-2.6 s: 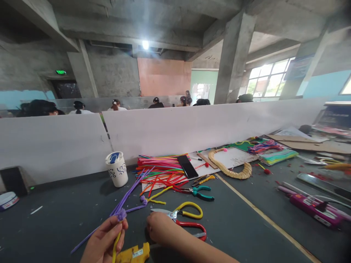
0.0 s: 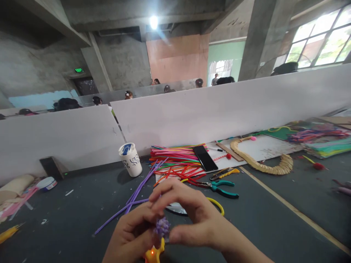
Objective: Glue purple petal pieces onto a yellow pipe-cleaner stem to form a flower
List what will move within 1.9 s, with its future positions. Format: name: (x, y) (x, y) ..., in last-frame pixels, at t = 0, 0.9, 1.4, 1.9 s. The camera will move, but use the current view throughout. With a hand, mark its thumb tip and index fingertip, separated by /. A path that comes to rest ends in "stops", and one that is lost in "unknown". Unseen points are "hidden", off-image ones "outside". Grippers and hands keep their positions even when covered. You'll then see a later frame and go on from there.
purple pipe-cleaner flower with yellow stem: (162, 228) hidden hidden (158, 204)
teal-handled pliers: (216, 186) (215, 187) (216, 177) (184, 180)
right hand: (163, 239)/(155, 215) (211, 190)/(213, 183) (210, 179)/(210, 174) (177, 195)/(179, 190)

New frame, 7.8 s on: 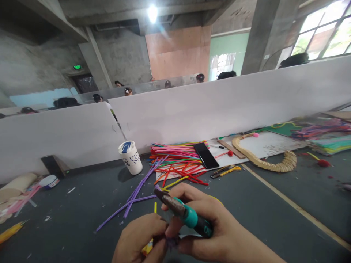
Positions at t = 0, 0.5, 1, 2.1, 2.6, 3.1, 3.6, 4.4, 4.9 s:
purple pipe-cleaner flower with yellow stem: (170, 243) (171, 250) (170, 252) (169, 237) (167, 228) (167, 232) (167, 234) (157, 221) (160, 217)
teal-handled pliers: (188, 215) (188, 221) (189, 224) (186, 210) (186, 210) (189, 208) (189, 208) (178, 195) (177, 196)
right hand: (173, 251)/(166, 245) outside/(167, 249) outside/(169, 253) (168, 258)/(164, 234) (167, 233)/(164, 226) (170, 245)/(164, 230) (174, 247)/(166, 227) (163, 231)/(160, 211) (162, 234)/(163, 215)

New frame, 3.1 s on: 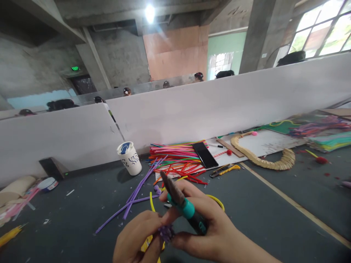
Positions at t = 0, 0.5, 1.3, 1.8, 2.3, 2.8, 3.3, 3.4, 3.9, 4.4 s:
purple pipe-cleaner flower with yellow stem: (165, 233) (165, 236) (155, 222) (158, 218) (153, 209) (162, 214) (160, 211) (162, 213) (161, 221) (139, 215)
teal-handled pliers: (187, 208) (187, 209) (176, 196) (175, 197) (176, 188) (177, 190) (177, 190) (177, 190) (174, 195) (170, 189)
right hand: (168, 246)/(161, 231) (172, 249)/(163, 228) (160, 232)/(157, 212) (160, 235)/(161, 216) (163, 216)/(163, 206) (162, 221)/(166, 212) (168, 211)/(164, 209) (167, 212)/(167, 210) (161, 227)/(163, 213) (163, 204)/(166, 206)

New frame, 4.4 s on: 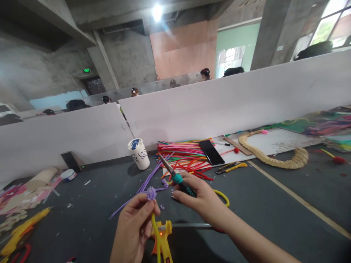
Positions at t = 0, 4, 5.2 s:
purple pipe-cleaner flower with yellow stem: (152, 198) (171, 192) (171, 192)
teal-handled pliers: (178, 179) (183, 205) (183, 205)
left hand: (157, 198)/(154, 202) (176, 193)/(174, 201) unknown
right hand: (172, 191)/(174, 194) (173, 190)/(171, 187) (174, 199)/(167, 186)

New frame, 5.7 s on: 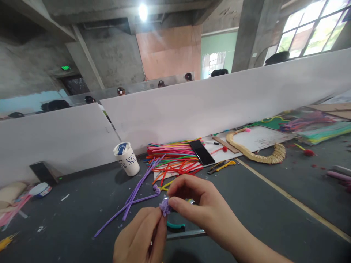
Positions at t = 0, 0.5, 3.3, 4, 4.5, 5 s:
purple pipe-cleaner flower with yellow stem: (165, 208) (165, 209) (159, 214) (162, 212) (162, 223) (163, 206)
right hand: (170, 201)/(171, 201) (173, 203)/(170, 207) (167, 209)/(162, 213) (168, 212)/(165, 218) (171, 218)/(160, 220) (165, 210)/(164, 209)

